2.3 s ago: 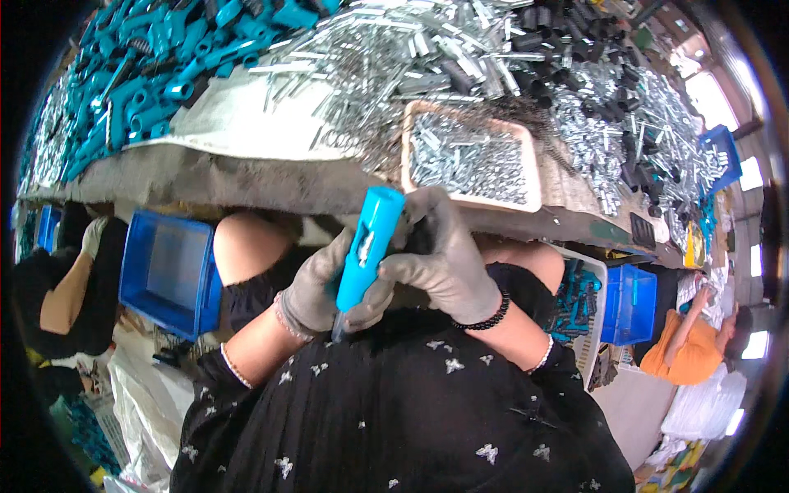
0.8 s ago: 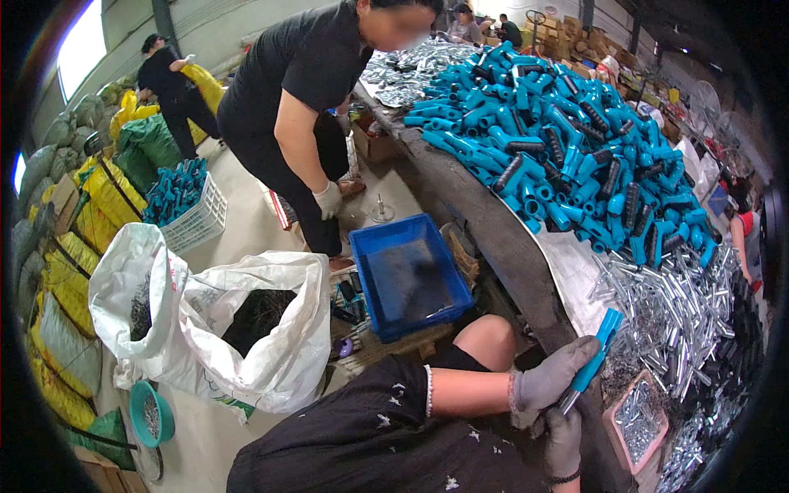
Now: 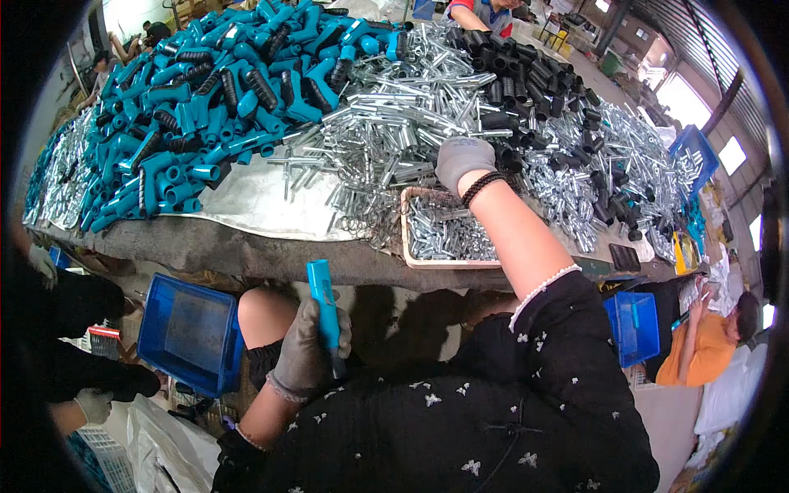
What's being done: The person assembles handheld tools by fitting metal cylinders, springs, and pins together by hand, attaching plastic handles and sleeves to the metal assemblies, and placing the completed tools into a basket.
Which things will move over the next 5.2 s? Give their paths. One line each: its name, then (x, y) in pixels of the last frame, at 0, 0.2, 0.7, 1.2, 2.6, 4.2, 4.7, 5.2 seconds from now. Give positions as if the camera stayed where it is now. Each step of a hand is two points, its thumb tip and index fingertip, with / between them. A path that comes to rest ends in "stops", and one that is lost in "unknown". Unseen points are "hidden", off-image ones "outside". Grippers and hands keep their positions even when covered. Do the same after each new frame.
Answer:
teal tool body with metal cylinder: (327, 316) (328, 318) (362, 308) (428, 340) (345, 329) (358, 365) (367, 359) (386, 371)
black plastic sleeve: hidden (439, 147) (449, 190) (463, 317) (369, 314) (389, 357) (398, 348) (420, 364)
teal pistol-grip handle: hidden hidden hidden hidden hidden (459, 331) (472, 292) (495, 336)
left hand: (307, 303)/(335, 297) (309, 301)/(339, 299) (353, 297)/(378, 299) (430, 308)/(446, 311) (377, 337)/(364, 301) (394, 382)/(397, 361) (402, 366)/(391, 339) (413, 383)/(411, 346)
right hand: (447, 163)/(451, 160) (441, 158)/(450, 137) (472, 201)/(463, 176) (460, 327)/(461, 299) (392, 276)/(392, 261) (464, 351)/(449, 322) (478, 333)/(480, 263) (515, 269)/(509, 258)

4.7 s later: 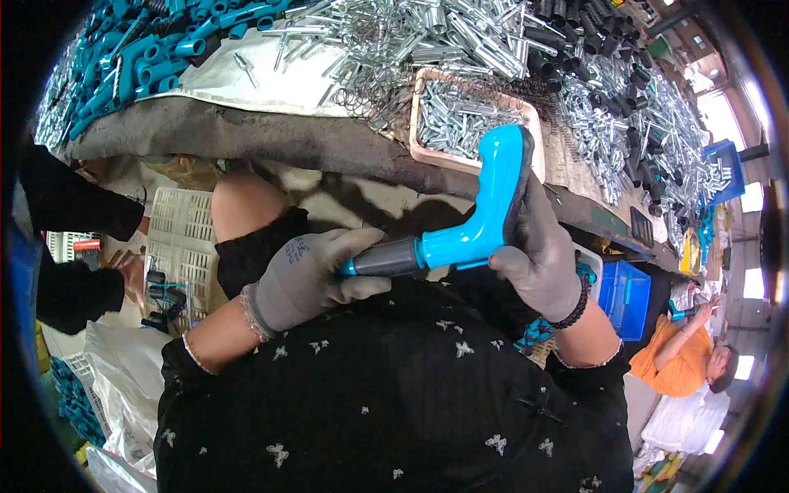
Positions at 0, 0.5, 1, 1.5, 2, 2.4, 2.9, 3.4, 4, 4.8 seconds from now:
teal tool body with metal cylinder: (346, 267) (368, 285) (365, 263) (341, 245) (341, 218) (347, 240) (339, 219) (335, 236) (327, 235) (345, 237)
black plastic sleeve: (387, 259) (410, 284) (408, 263) (383, 234) (358, 205) (279, 216) (272, 217) (262, 232) (252, 232) (275, 233)
teal pistol-grip handle: (493, 207) (510, 269) (509, 264) (418, 235) (456, 148) (200, 161) (208, 191) (182, 212) (166, 216) (197, 210)
threaded metal tip: hidden hidden hidden hidden hidden hidden (419, 215) (409, 237) (406, 233) (417, 243)
left hand: (388, 282)/(380, 246) (397, 306)/(402, 259) (388, 287)/(397, 237) (369, 279)/(382, 241) (372, 232)/(368, 203) (332, 230)/(352, 211) (315, 202)/(344, 194) (315, 241)/(334, 216) (312, 237)/(331, 217) (327, 232)/(346, 218)
right hand: (493, 261)/(507, 174) (552, 192)/(545, 178) (555, 162)/(555, 97) (485, 290)/(442, 254) (558, 166)/(556, 131) (577, 152)/(590, 136) (426, 234)/(432, 213) (420, 235)/(407, 242) (396, 241)/(397, 219) (414, 242)/(417, 227)

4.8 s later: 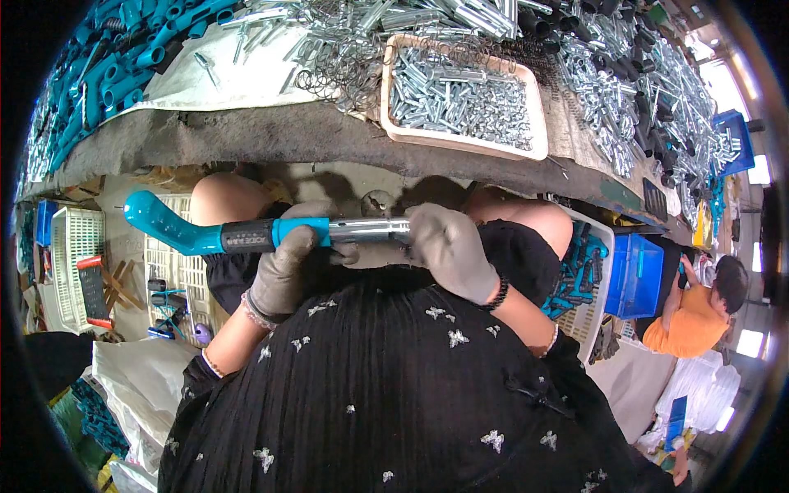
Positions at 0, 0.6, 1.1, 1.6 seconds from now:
teal tool body with metal cylinder: (323, 232) (324, 241) (307, 236) (310, 220)
black plastic sleeve: (248, 237) (246, 236) (221, 227) (230, 211)
teal pistol-grip handle: (165, 226) (160, 213) (125, 209) (146, 188)
threaded metal tip: (407, 229) (402, 249) (390, 247) (399, 235)
left hand: (300, 231)/(325, 209) (303, 242)/(325, 218) (287, 238)/(311, 205) (293, 222)/(312, 194)
right hand: (402, 230)/(406, 211) (383, 260)/(398, 242) (377, 211)/(390, 268) (373, 250)/(388, 249)

